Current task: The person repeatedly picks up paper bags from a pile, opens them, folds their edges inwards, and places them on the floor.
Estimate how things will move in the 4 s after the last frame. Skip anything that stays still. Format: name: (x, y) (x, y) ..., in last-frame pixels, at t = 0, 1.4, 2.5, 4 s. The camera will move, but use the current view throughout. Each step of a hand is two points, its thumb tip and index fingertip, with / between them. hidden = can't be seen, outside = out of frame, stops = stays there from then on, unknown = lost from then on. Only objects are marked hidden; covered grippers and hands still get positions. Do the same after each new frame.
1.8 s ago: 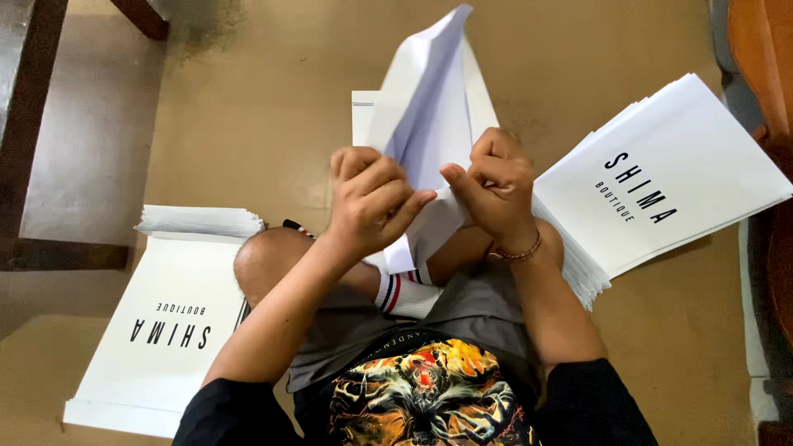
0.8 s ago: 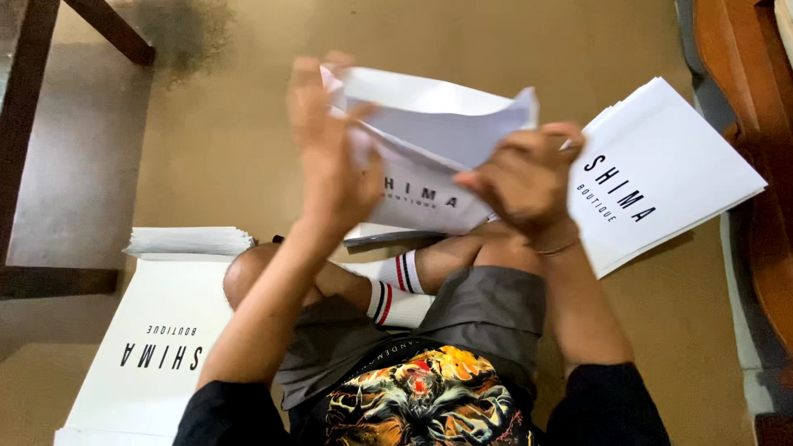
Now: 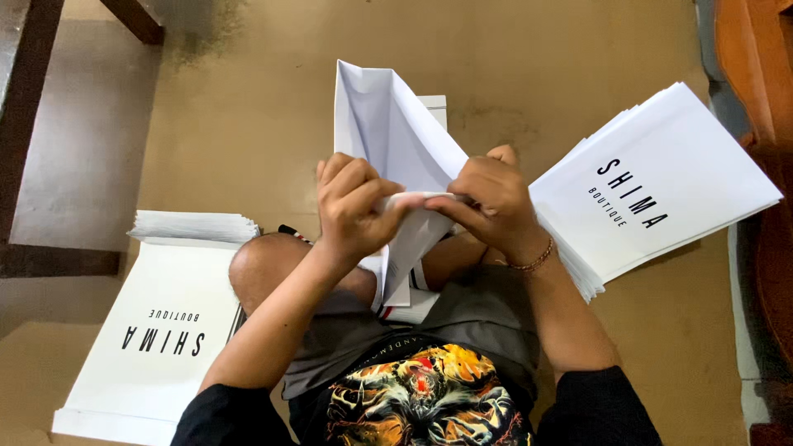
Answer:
white SHIMA paper bag: (396, 180) (494, 161) (664, 186) (664, 186)
white SHIMA paper bag: (432, 111) (432, 111) (421, 154) (412, 187)
left hand: (426, 197)/(400, 193) (357, 151)/(330, 112) (355, 198)/(352, 192) (421, 237)/(432, 208)
right hand: (423, 200)/(452, 199) (569, 174)/(591, 162) (500, 162)/(526, 117) (443, 215)/(461, 202)

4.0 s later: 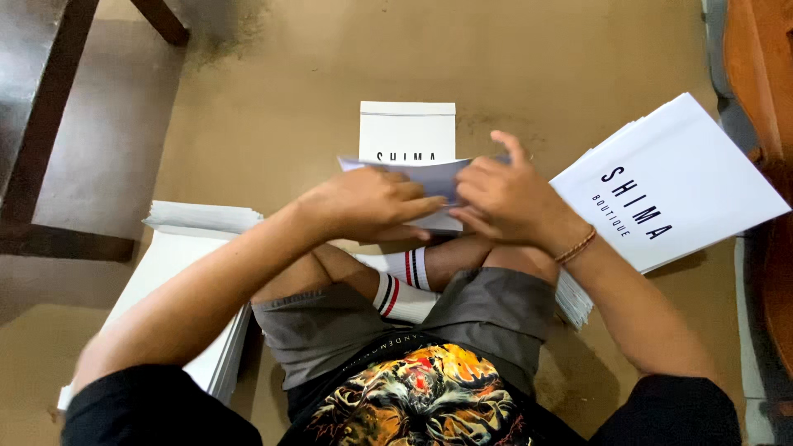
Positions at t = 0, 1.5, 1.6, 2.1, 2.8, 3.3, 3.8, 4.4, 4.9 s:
white SHIMA paper bag: (421, 183) (405, 163) (399, 156) (419, 150) (436, 139) (476, 153) (453, 153) (421, 185) (417, 141)
left hand: (428, 231)/(440, 205) (362, 173)/(350, 172) (380, 177)/(379, 171) (402, 137)/(400, 171) (439, 178)/(404, 194) (463, 179)/(461, 140) (381, 121)/(400, 91) (421, 239)/(413, 187) (429, 177)/(388, 199)
right hand: (451, 211)/(468, 200) (461, 170)/(460, 172) (446, 169)/(439, 169) (438, 219)/(445, 150) (445, 164)/(478, 194) (454, 170)/(457, 164) (493, 166)/(522, 184) (438, 215)/(471, 172) (437, 192)/(474, 208)

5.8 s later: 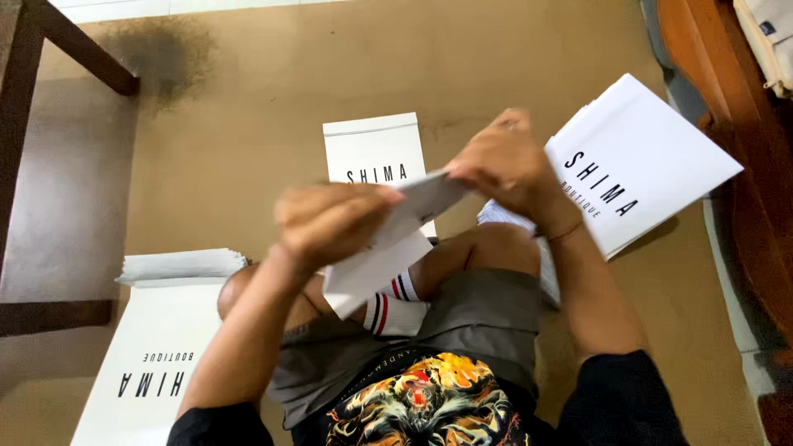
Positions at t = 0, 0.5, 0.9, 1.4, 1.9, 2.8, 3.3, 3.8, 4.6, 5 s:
white SHIMA paper bag: (396, 229) (429, 185) (624, 152) (617, 176) stops
white SHIMA paper bag: (374, 164) (374, 164) (374, 164) (379, 180) (379, 190) (356, 218) (368, 200) (374, 186) (306, 176) (337, 210)
left hand: (391, 199)/(396, 201) (285, 188)/(285, 185) (351, 179)/(339, 165) (339, 228)/(323, 215) (346, 233)/(336, 209) (335, 165)/(337, 140) (326, 198)/(335, 182) (350, 217)/(342, 207) (348, 173)/(355, 190) (332, 203)/(358, 198)
right hand: (452, 173)/(451, 173) (461, 193)/(469, 162) (675, 185)/(713, 184) (595, 222)/(628, 210) (433, 143)/(417, 110) (407, 242)/(415, 234) (462, 175)/(463, 171) (441, 192)/(446, 184) (393, 195)/(436, 116) (411, 251)/(406, 202)

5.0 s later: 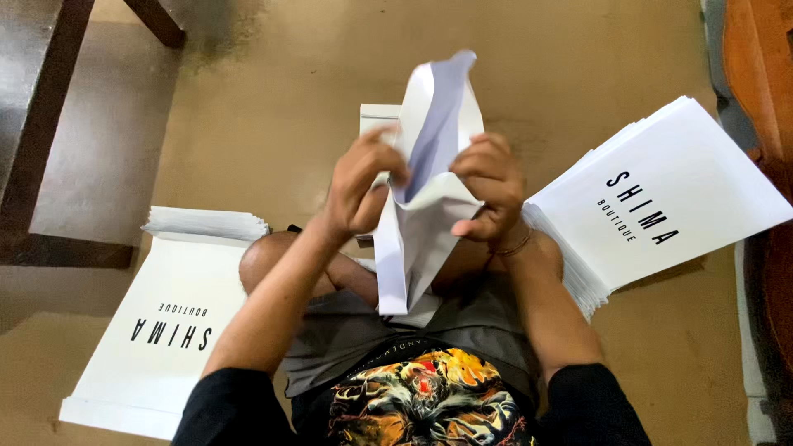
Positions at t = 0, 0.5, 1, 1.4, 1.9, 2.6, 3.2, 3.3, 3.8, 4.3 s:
white SHIMA paper bag: (428, 186) (435, 183) (479, 158) (507, 184) (467, 154) (457, 187) (532, 236) (543, 235) (529, 172) (669, 205)
left hand: (381, 182)/(407, 180) (426, 195)/(414, 195) (442, 167)/(412, 113) (430, 179)/(440, 182) (406, 150)/(410, 185) (457, 213)/(408, 213) (438, 195)/(431, 202) (402, 175)/(395, 185) (388, 150)/(374, 75) (381, 208)/(355, 188)
right hand: (452, 242)/(451, 192) (478, 186)/(466, 195) (470, 186)/(475, 196) (514, 179)/(526, 182) (473, 213)/(503, 137) (461, 194)/(494, 213) (526, 177)/(518, 178) (566, 166)/(590, 182) (565, 195)/(597, 183) (656, 261)/(680, 260)

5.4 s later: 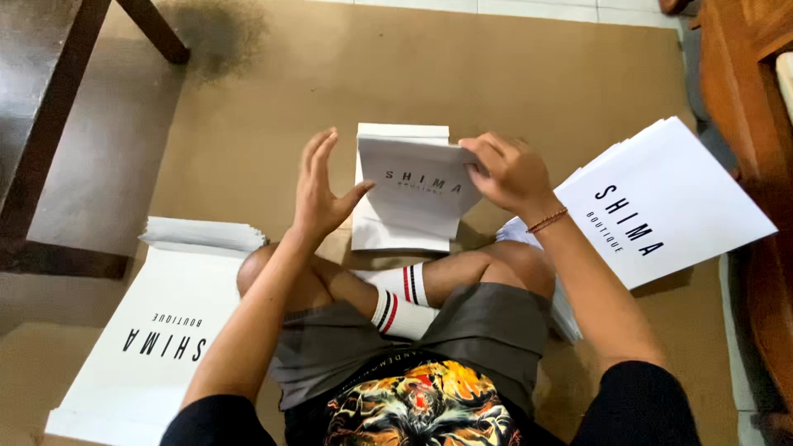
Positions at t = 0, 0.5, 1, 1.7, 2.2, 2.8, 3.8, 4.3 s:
white SHIMA paper bag: (415, 188) (415, 196) (429, 203) (429, 184) (431, 167) (392, 158) (437, 178) (475, 187)
left hand: (372, 183)/(335, 136) (386, 185)/(394, 174) (395, 157)/(408, 151) (353, 189)/(367, 167) (398, 214)/(387, 207) (400, 196)/(404, 198) (440, 192)/(413, 209) (444, 177)/(444, 155)
right hand: (472, 165)/(463, 147) (465, 187)/(439, 178) (439, 240)/(443, 237) (495, 187)/(479, 176) (419, 198)/(416, 196) (429, 190)/(434, 190) (459, 196)/(463, 204) (481, 200)/(476, 195)

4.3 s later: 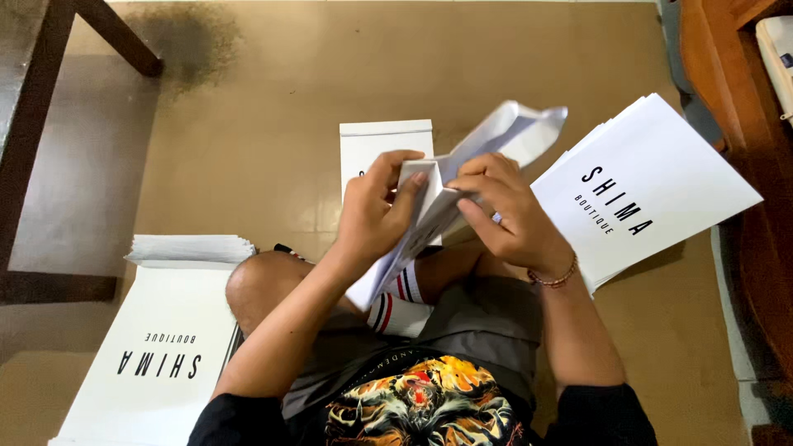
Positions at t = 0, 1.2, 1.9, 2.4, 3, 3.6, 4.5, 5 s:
white SHIMA paper bag: (440, 192) (390, 179) (433, 204) (453, 221) (652, 178) (627, 192) stops
white SHIMA paper bag: (378, 145) (378, 145) (378, 145) (378, 145) (378, 145) (396, 177) (371, 221) (375, 238)
left hand: (419, 177)/(417, 155) (410, 212)/(398, 204) (417, 229)/(419, 187) (362, 193)/(340, 198) (362, 196)/(343, 177) (353, 227)/(341, 215) (362, 182)/(364, 176) (367, 178)/(373, 172)
right hand: (456, 199)/(451, 194) (419, 210)/(429, 198) (418, 213)/(417, 188) (524, 196)/(561, 198) (668, 223)/(701, 203) (536, 211)/(549, 194) (422, 186)/(405, 168) (415, 264)/(422, 259)

